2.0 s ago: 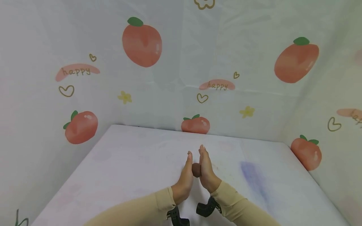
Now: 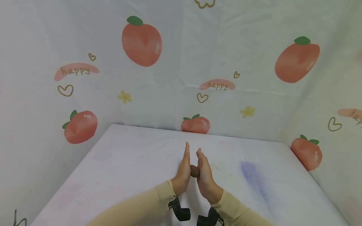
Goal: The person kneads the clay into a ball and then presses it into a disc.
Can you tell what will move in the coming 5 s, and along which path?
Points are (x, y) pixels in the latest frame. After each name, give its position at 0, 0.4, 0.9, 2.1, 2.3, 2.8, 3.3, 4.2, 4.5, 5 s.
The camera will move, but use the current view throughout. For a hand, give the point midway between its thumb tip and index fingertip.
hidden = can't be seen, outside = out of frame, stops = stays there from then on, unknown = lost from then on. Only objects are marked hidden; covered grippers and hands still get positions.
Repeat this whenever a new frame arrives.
left hand: (187, 147) (193, 153) (194, 158) (190, 153) stops
right hand: (198, 150) (203, 148) (202, 146) (205, 147) (204, 147) (203, 147) (204, 147) (203, 147) (207, 146) (207, 148)

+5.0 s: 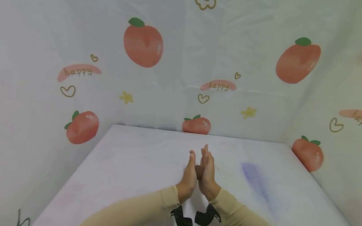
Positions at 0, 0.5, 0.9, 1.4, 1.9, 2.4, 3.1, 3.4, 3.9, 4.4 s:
brown clay lump: (199, 172) (194, 169) (196, 173) (198, 173) (194, 170) (197, 172) (191, 172) (196, 175) (196, 177) (195, 173)
left hand: (191, 153) (185, 142) (188, 151) (189, 155) (186, 146) (190, 157) (183, 148) (189, 154) (188, 159) (189, 153)
right hand: (208, 148) (202, 154) (204, 149) (207, 147) (201, 150) (206, 143) (196, 152) (206, 150) (205, 144) (208, 147)

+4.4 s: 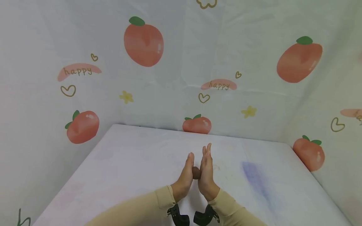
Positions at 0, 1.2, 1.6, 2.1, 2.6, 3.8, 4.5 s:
left hand: (190, 153) (190, 153) (193, 156) (198, 162) (196, 158) (193, 153) unknown
right hand: (209, 147) (212, 146) (214, 147) (211, 147) (208, 150) (203, 154) (198, 153)

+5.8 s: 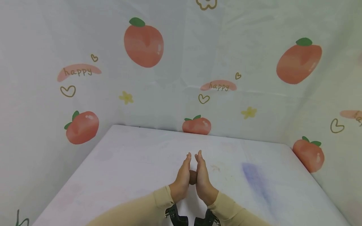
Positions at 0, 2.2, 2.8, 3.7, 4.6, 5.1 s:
right hand: (198, 152) (200, 151) (204, 147) (201, 148) (203, 151) (204, 147)

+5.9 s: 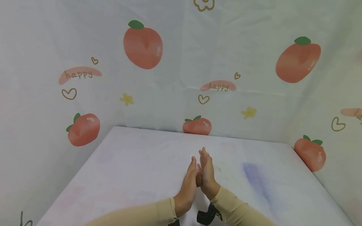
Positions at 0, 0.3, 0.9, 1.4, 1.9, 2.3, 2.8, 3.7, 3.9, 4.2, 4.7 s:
brown clay lump: (199, 179) (191, 178) (196, 176) (201, 177) (191, 176) (198, 177) (190, 173) (193, 168) (188, 172) (198, 174) (193, 173)
left hand: (193, 161) (184, 153) (191, 154) (195, 161) (186, 149) (193, 160) (186, 146) (185, 146) (181, 145) (190, 156) (189, 148)
right hand: (202, 151) (194, 155) (197, 155) (206, 147) (193, 157) (202, 146) (195, 157) (197, 147) (190, 155) (200, 144) (196, 153)

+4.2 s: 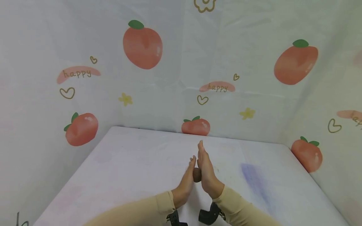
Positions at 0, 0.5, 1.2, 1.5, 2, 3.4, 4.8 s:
left hand: (189, 156) (188, 149) (186, 148) (186, 150) (181, 148) (190, 152) (186, 151)
right hand: (200, 144) (195, 154) (199, 149) (199, 152) (198, 152) (203, 147) (195, 150)

